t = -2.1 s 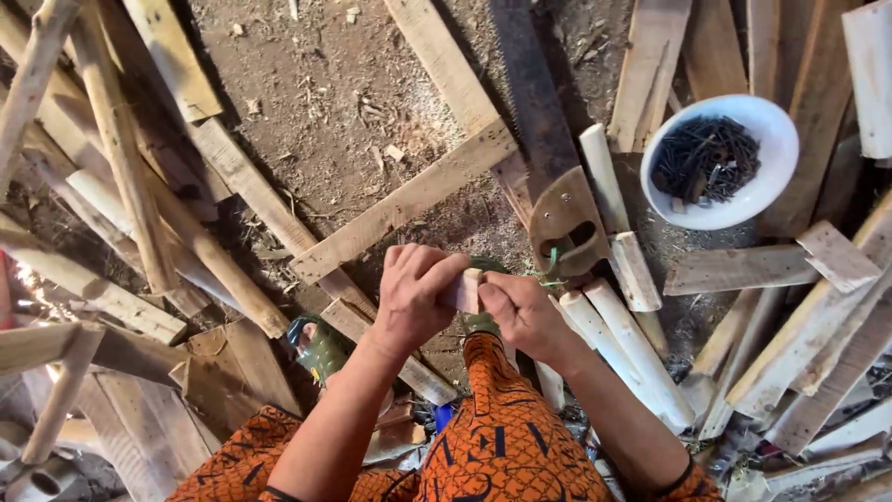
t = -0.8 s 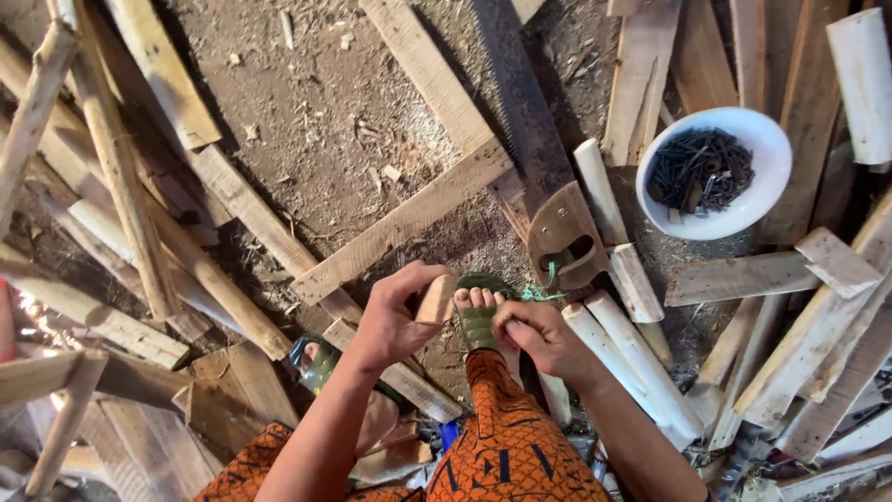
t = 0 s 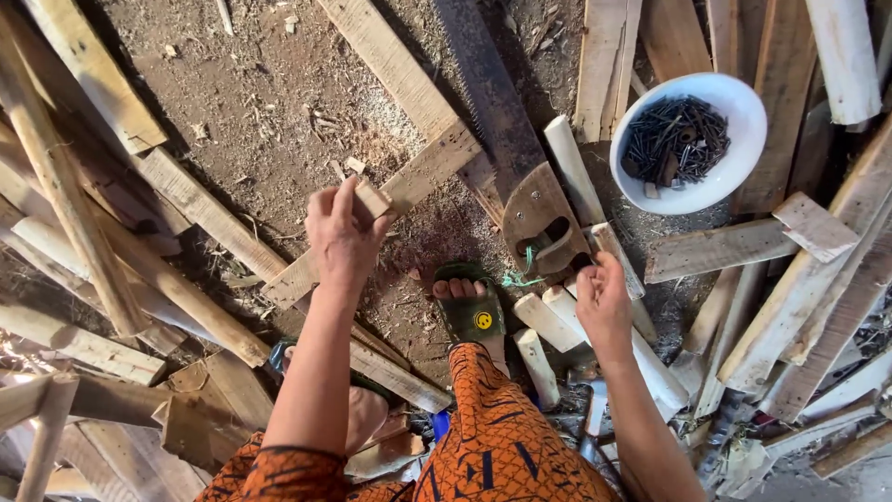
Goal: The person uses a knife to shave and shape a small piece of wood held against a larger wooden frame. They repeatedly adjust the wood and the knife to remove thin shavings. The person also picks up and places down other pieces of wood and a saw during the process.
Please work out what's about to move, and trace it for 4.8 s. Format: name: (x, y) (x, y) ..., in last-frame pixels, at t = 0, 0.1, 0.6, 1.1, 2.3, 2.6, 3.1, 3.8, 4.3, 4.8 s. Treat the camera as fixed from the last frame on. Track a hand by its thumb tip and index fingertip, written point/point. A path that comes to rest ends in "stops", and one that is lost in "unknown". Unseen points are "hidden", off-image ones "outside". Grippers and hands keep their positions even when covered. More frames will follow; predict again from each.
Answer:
short wood block: (369, 199) (380, 197) (361, 167) (361, 165) (359, 165) (357, 157) (357, 159) (359, 159) (354, 147) (357, 157)
hand saw with wooden handle: (513, 146) (513, 146) (487, 129) (484, 136) (478, 237) (418, 216) (421, 212) (402, 188) (422, 206) (460, 234)
left hand: (389, 214)/(353, 180) (399, 213)/(364, 175) (366, 197)/(344, 156) (370, 165)/(362, 160) (352, 155)/(346, 158) (337, 141)/(346, 159) (336, 146)/(346, 168) (337, 146)/(345, 165) (331, 140)/(343, 162) (329, 146)/(345, 173)
right hand: (573, 276)/(595, 256) (560, 264)/(590, 238) (531, 244)/(533, 235) (499, 226)/(508, 196) (519, 325)/(527, 322) (502, 318)/(507, 322) (512, 320)/(520, 323) (483, 280)/(494, 292) (496, 299)/(508, 312) (528, 327)/(536, 335)

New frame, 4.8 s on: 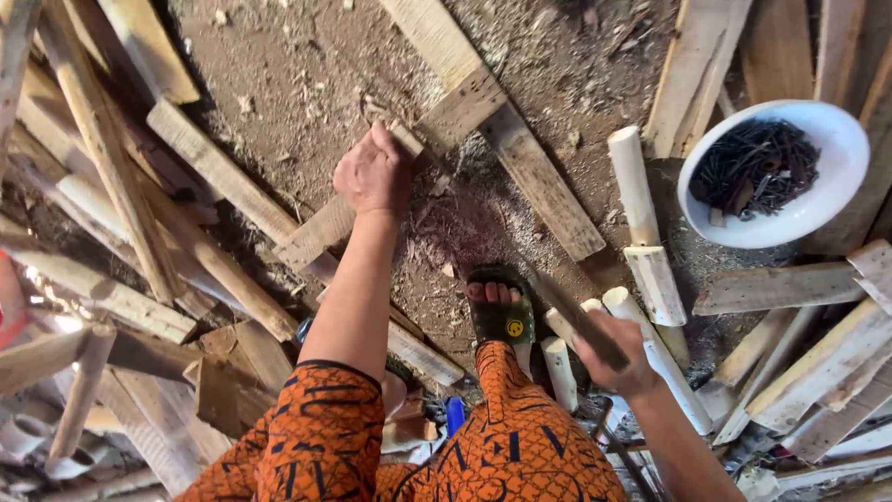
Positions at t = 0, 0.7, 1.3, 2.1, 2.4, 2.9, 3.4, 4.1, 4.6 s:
short wood block: (404, 141) (409, 145) (405, 150) (401, 148) (401, 139) (389, 129) (399, 136) (399, 139) (393, 132)
hand saw with wooden handle: (509, 240) (508, 253) (454, 193) (460, 207) (487, 236) (509, 234) (478, 222) (524, 242) (471, 210)
right hand: (563, 337)/(570, 346) (562, 334)/(568, 344) (527, 285)/(522, 287) (516, 297)/(527, 306) (552, 344)/(559, 357) (578, 336)/(580, 347) (538, 318)/(542, 330) (577, 351)/(577, 356) (533, 315)/(539, 322)

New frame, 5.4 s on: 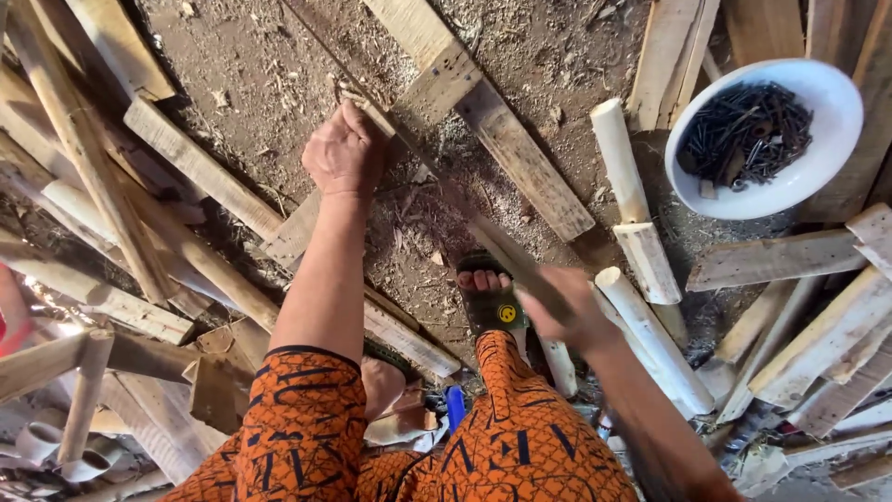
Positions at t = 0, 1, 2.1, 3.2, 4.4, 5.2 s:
short wood block: (372, 117) (436, 383) outside (409, 338) (509, 247) (546, 244)
hand saw with wooden handle: (446, 188) (548, 65) stops
H-shaped wooden frame: (382, 146) (382, 146) (382, 146) (382, 146) (322, 27) (261, 41)
narrow pale wood slat: (401, 339) (401, 339) (401, 339) (401, 339) (182, 184) (323, 128)
left hand: (348, 107)/(358, 134) (427, 347)/(446, 394) outside (406, 342)/(393, 319) (234, 193)/(169, 177) (232, 38)/(259, 41)
right hand: (530, 302)/(537, 305) (458, 422)/(475, 404) outside (409, 356)/(384, 313) (522, 208)/(505, 186) (566, 209)/(587, 180)

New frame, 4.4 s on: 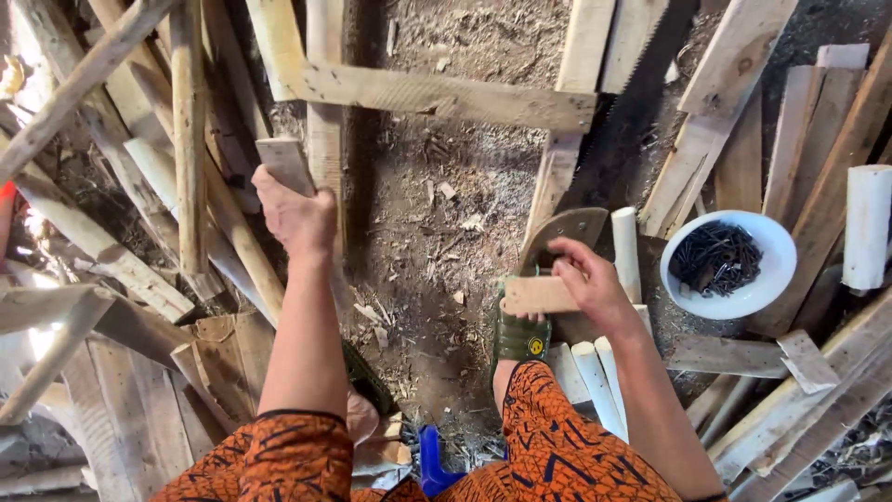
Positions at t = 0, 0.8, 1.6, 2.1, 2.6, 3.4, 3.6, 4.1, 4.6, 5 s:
short wood block: (541, 294) (548, 305) (488, 225) (490, 187) (578, 138) (504, 217) (514, 206) (517, 209) (489, 201) (490, 205)
H-shaped wooden frame: (443, 96) (425, 110) (201, 30) stops
narrow pale wood slat: (290, 174) (434, 172) (416, 227) (392, 225) (421, 173) (378, 222) (398, 219) (372, 221) (382, 228) (384, 233)
left hand: (324, 194)/(279, 165) (406, 90)/(410, 94) (429, 247)/(417, 211) (449, 223)/(438, 171) (469, 180)/(466, 136) (420, 229)/(420, 198) (421, 209)/(419, 179) (310, 203)/(311, 227) (439, 227)/(431, 192) (441, 240)/(440, 204)
right hand: (559, 266)/(548, 246) (572, 280)/(588, 262) (504, 211)/(492, 191) (507, 205)/(502, 179) (579, 167)/(594, 123) (516, 239)/(513, 204) (516, 236)/(525, 191) (515, 235)/(524, 192) (513, 207)/(495, 192) (516, 208)/(497, 193)

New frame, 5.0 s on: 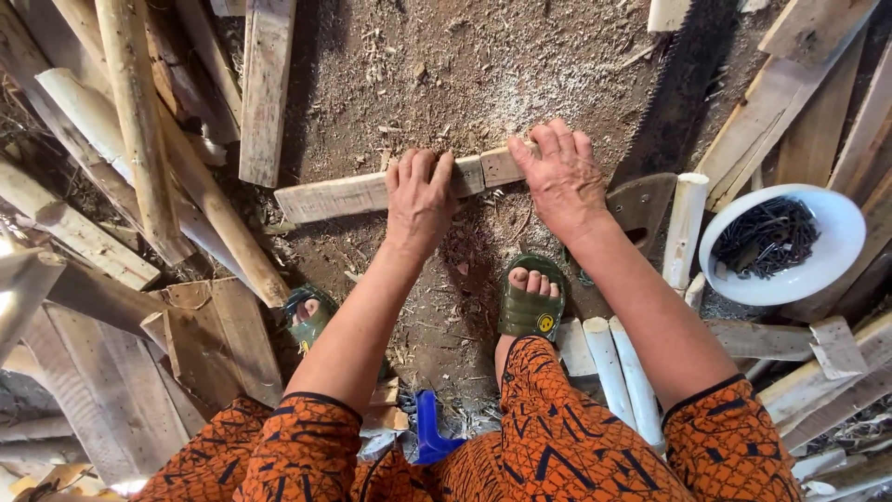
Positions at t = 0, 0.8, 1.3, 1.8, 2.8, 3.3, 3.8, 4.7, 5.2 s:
short wood block: (509, 165) (501, 181) (520, 175) stops
wide brown plank: (819, 125) (819, 125) (819, 125) (819, 125) (798, 102) (795, 89) outside outside outside
left hand: (446, 200)/(447, 158) (472, 207)/(471, 169) (453, 252)/(450, 215) (445, 381)/(441, 342) unknown
right hand: (539, 169)/(517, 149) (507, 190)/(499, 167) (643, 131)/(682, 92) (636, 197)/(632, 186) (781, 137)/(828, 94) (828, 97)/(832, 94) outside (673, 344)/(674, 305) (778, 282)/(772, 222)

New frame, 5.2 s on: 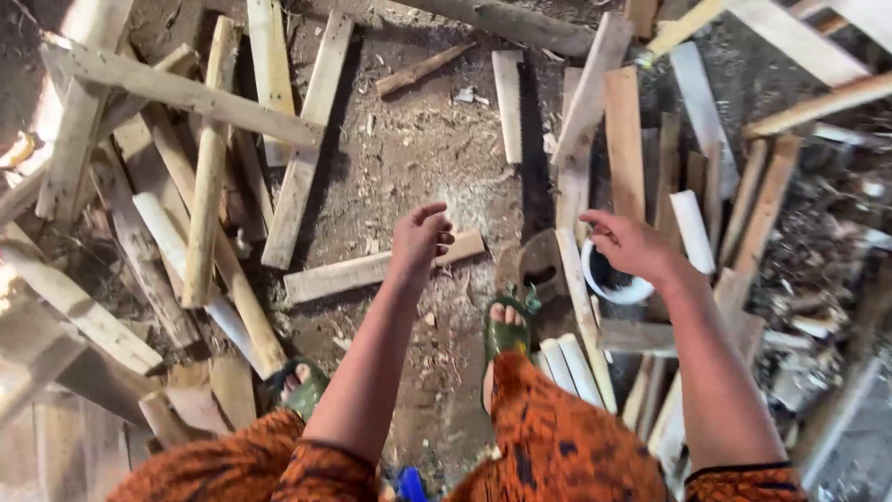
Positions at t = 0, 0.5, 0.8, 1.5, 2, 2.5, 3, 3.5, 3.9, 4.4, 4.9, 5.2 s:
thin brown square of wood: hidden hidden outside outside outside (509, 114) (458, 280) (441, 260) (438, 266) (450, 264) (467, 279) (459, 275)
left hand: (448, 224)/(447, 212) (459, 91)/(438, 62) (464, 87)/(438, 60) (462, 91)/(436, 60) (462, 100)/(433, 76) (441, 78)/(433, 57) (453, 282)/(446, 269) (436, 273)/(424, 258) (426, 270)/(421, 253) (452, 270)/(443, 268) (474, 286)/(473, 282) (462, 274)/(458, 272)
right hand: (598, 238)/(587, 218) (606, 46)/(600, 34) outside outside outside (540, 114)/(532, 109) (467, 276)/(462, 252) (468, 267)/(460, 240) (480, 278)/(473, 259) (481, 290)/(480, 269) (478, 283)/(477, 297) (498, 315)/(488, 308)

